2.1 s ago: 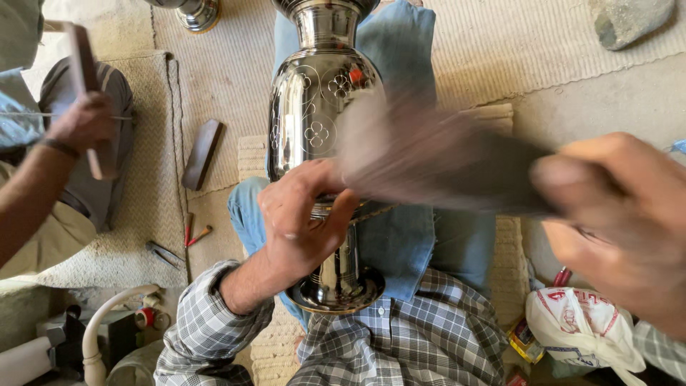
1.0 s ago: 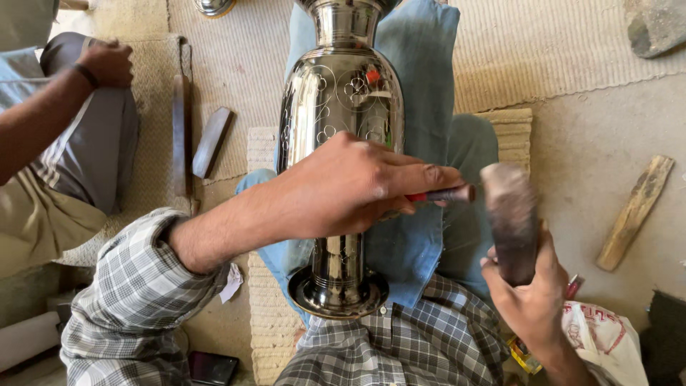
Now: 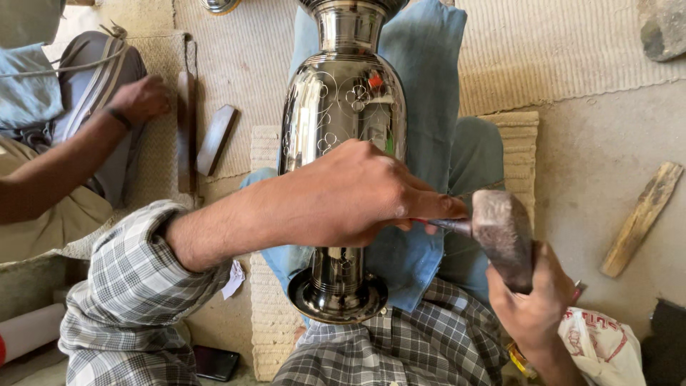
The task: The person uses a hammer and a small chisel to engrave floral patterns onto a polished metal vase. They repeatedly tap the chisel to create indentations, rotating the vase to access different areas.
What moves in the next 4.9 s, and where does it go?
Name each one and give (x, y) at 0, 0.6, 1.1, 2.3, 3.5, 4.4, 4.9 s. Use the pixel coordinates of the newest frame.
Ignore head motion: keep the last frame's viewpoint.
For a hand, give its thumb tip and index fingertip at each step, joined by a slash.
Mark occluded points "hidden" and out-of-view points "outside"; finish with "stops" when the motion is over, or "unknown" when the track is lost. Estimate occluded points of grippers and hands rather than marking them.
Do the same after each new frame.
dark wooden mallet: (506, 238) (524, 234) (560, 275) (565, 152) (471, 198) (532, 229) (589, 325)
small metal chisel with red band: (445, 224) (444, 195) (442, 233) (397, 192) hidden (434, 185) (439, 219)
left hand: (406, 217)/(465, 214) (420, 215)/(473, 185) (417, 238)/(473, 239) (373, 199)/(394, 177) (357, 199)/(337, 185) (415, 206)/(455, 166) (408, 234)/(471, 216)
right hand: (492, 261)/(551, 241) (475, 267)/(514, 243) (481, 273)/(542, 269) (556, 220)/(579, 165) (590, 211)/(523, 166) (476, 265)/(504, 255) (496, 297)/(499, 292)

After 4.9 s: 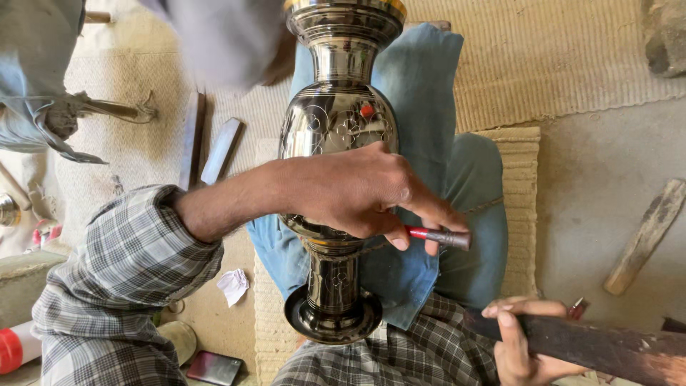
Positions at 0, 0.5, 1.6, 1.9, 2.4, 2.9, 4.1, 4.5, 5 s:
dark wooden mallet: (590, 343) (543, 322) (558, 315) (592, 330) (572, 300) (512, 216) (540, 173) (611, 275) (559, 299)
small metal chisel with red band: (435, 236) (429, 266) (439, 252) (441, 255) (441, 257) (428, 204) (398, 185) (427, 201) (440, 261)
left hand: (405, 250)/(467, 234) (400, 268)/(458, 274) (413, 262)/(473, 262) (416, 260)/(477, 258) (412, 261)/(469, 262) (403, 218)/(441, 181) (390, 201)/(404, 169) (408, 232)/(449, 188) (410, 260)/(467, 269)
right hand: (497, 311)/(499, 307) (474, 294)/(498, 293) (493, 292)/(559, 293) (502, 295)/(586, 292) (484, 283)/(542, 268) (517, 253)/(559, 208) (542, 219)/(586, 153) (541, 259)/(577, 249) (487, 291)/(515, 283)

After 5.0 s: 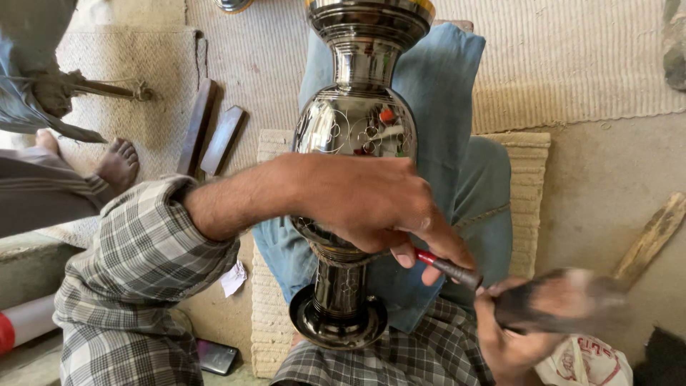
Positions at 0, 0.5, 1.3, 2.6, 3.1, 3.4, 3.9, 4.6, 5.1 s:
dark wooden mallet: (555, 305) (534, 282) (533, 237) (583, 145) (646, 252) (624, 198) (621, 301) (613, 331) (568, 252)
small metal chisel with red band: (445, 267) (453, 244) (453, 219) (399, 173) (421, 183) (446, 203) (454, 225) (457, 265) (453, 213)
left hand: (415, 264)/(472, 276) (422, 247)/(486, 244) (429, 239)/(479, 212) (397, 204)/(402, 140) (404, 210)/(438, 152) (418, 226)/(471, 182) (424, 233)/(488, 208) (425, 265)/(492, 267) (427, 234)/(483, 196)
right hand: (484, 293)/(513, 287) (493, 289)/(555, 274) (521, 268)/(573, 241) (560, 210)/(612, 129) (598, 233)/(629, 229) (544, 256)/(577, 225) (557, 279)/(671, 273) (510, 297)/(554, 286) (517, 269)/(566, 259)

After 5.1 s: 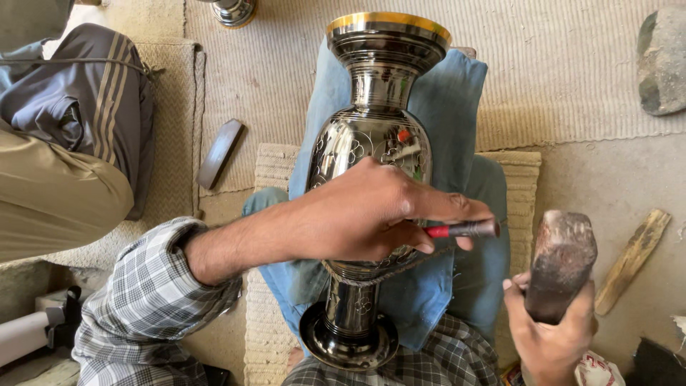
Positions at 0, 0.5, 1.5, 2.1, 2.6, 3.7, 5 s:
dark wooden mallet: (560, 266) (608, 253) (621, 59) (595, 140) (571, 252) (565, 354) (545, 198)
small metal chisel with red band: (459, 229) (456, 235) (374, 199) (432, 199) (461, 242) (477, 270) (427, 202)
left hand: (432, 249)/(488, 213) (424, 246)/(483, 221) (386, 214)/(368, 177) (411, 221)/(445, 174) (420, 256)/(494, 227) (449, 275)/(508, 289) (402, 220)/(443, 173)
right hand: (512, 282)/(558, 272) (531, 283)/(575, 248) (620, 175)/(615, 75) (599, 232)/(601, 144) (547, 293)/(583, 263) (517, 313)/(554, 317) (574, 252)/(614, 175)

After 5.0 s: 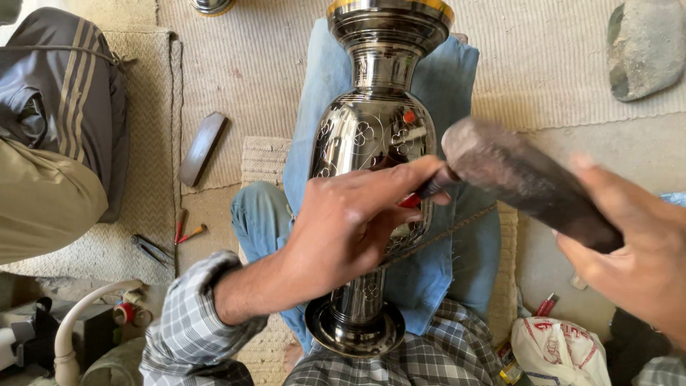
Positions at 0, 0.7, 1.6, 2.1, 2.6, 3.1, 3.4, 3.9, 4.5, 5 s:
dark wooden mallet: (531, 182) (477, 121) (529, 173) (528, 154) (580, 118) (522, 138) (529, 110) (513, 149) (553, 187) (597, 260)
small metal chisel with red band: (428, 188) (368, 189) (405, 190) (377, 183) (397, 186) (387, 174) (374, 183) (352, 170) (437, 201) (455, 237)
left hand: (401, 208)/(445, 158) (378, 204)/(359, 170) (401, 207)/(419, 158) (387, 202)/(384, 151) (396, 202)/(408, 162) (386, 195)/(392, 156) (380, 199)/(380, 158) (380, 193)/(362, 149) (411, 210)/(453, 182) (423, 241)/(492, 235)
right hand: (558, 232)/(593, 157) (602, 160)/(510, 92) (597, 207)/(576, 118) (615, 215)/(583, 139) (606, 194)/(612, 147) (624, 192)/(576, 109) (614, 200)/(572, 106) (625, 207)/(590, 149) (581, 248)/(611, 217) (524, 276)/(586, 257)

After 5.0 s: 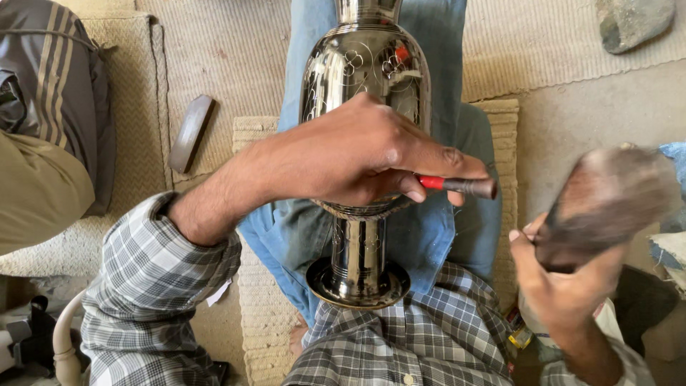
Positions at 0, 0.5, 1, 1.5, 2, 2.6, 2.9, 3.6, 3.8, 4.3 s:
dark wooden mallet: (600, 209) (597, 253) (576, 251) (590, 283) (595, 285) (536, 136) (569, 87) (531, 123) (544, 128) (633, 233)
small metal chisel with red band: (454, 186) (477, 172) (460, 204) (454, 220) (458, 217) (375, 137) (364, 142) (394, 148) (408, 146) (439, 175)
left hand: (422, 195)/(492, 176) (452, 180)/(511, 161) (426, 213)/(491, 211) (426, 222)/(485, 229) (428, 220)/(490, 221) (380, 155)/(369, 121) (375, 155)/(359, 119) (389, 160)/(394, 123) (393, 160)/(413, 118) (413, 188)/(452, 150)
right hand: (527, 235)/(589, 207) (504, 236)/(540, 232) (493, 247)/(529, 245) (509, 239)/(547, 242) (521, 235)/(559, 234) (551, 193)/(599, 154) (585, 172)/(584, 132) (588, 174)/(587, 120) (600, 191)/(597, 136) (596, 224)/(612, 222)

